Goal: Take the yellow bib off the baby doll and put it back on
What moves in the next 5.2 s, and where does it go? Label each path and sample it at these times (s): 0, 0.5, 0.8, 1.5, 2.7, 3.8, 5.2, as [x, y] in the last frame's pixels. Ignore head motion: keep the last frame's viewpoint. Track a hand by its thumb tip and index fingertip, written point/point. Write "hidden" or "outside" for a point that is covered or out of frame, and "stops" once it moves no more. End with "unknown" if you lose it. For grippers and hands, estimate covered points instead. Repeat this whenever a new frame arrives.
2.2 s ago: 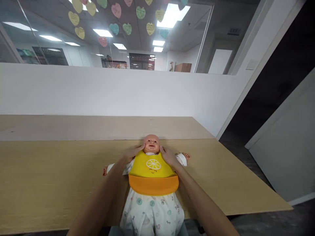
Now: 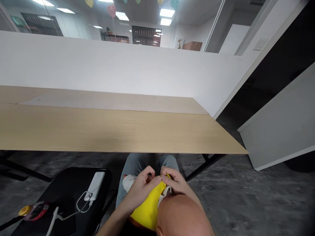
baby doll in white patterned clothes: [180, 218] [178, 218] [178, 218] [177, 218] [173, 213] [171, 212] [157, 193]
yellow bib with orange pocket: [147, 209] [146, 210] [146, 210] [146, 210] [142, 210] [141, 215] [136, 203]
left hand: [162, 176]/[154, 180] [162, 183]/[163, 182] [163, 181]/[158, 191] [156, 183]/[157, 188] [144, 210]/[149, 205] [145, 197]/[151, 188] [142, 185]/[145, 183]
right hand: [160, 176]/[163, 181] [164, 172]/[168, 179] [164, 170]/[166, 178] [163, 171]/[164, 178] [171, 159]/[169, 167] [169, 160]/[168, 163] [168, 185]/[163, 169]

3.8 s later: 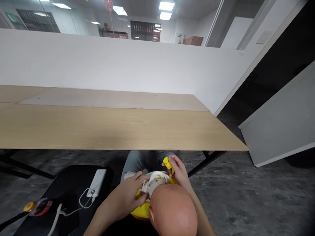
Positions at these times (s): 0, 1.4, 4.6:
baby doll in white patterned clothes: [171, 208] [158, 190] [155, 108]
yellow bib with orange pocket: [142, 211] [137, 199] [158, 129]
left hand: [146, 194]/[151, 185] [142, 181]/[146, 180] [153, 113]/[150, 115]
right hand: [169, 157]/[168, 161] [168, 181]/[163, 166] [162, 110]/[164, 113]

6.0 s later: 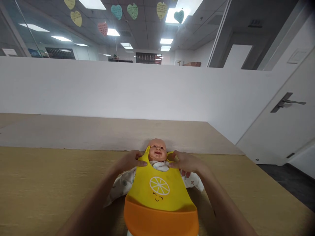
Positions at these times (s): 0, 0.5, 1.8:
yellow bib with orange pocket: [160, 196] [160, 194] [158, 188]
left hand: [146, 164]/[140, 164] [137, 165]/[137, 164] [137, 158]/[139, 160]
right hand: [168, 166]/[171, 161] [175, 159]/[171, 154] [172, 158]/[170, 160]

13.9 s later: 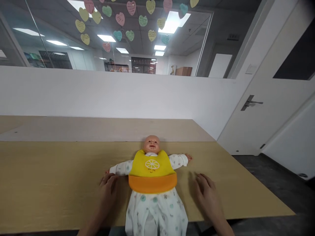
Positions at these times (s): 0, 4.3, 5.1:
yellow bib with orange pocket: [152, 173] outside outside
left hand: [115, 183]/[119, 181] outside outside
right hand: [195, 181]/[195, 174] outside outside

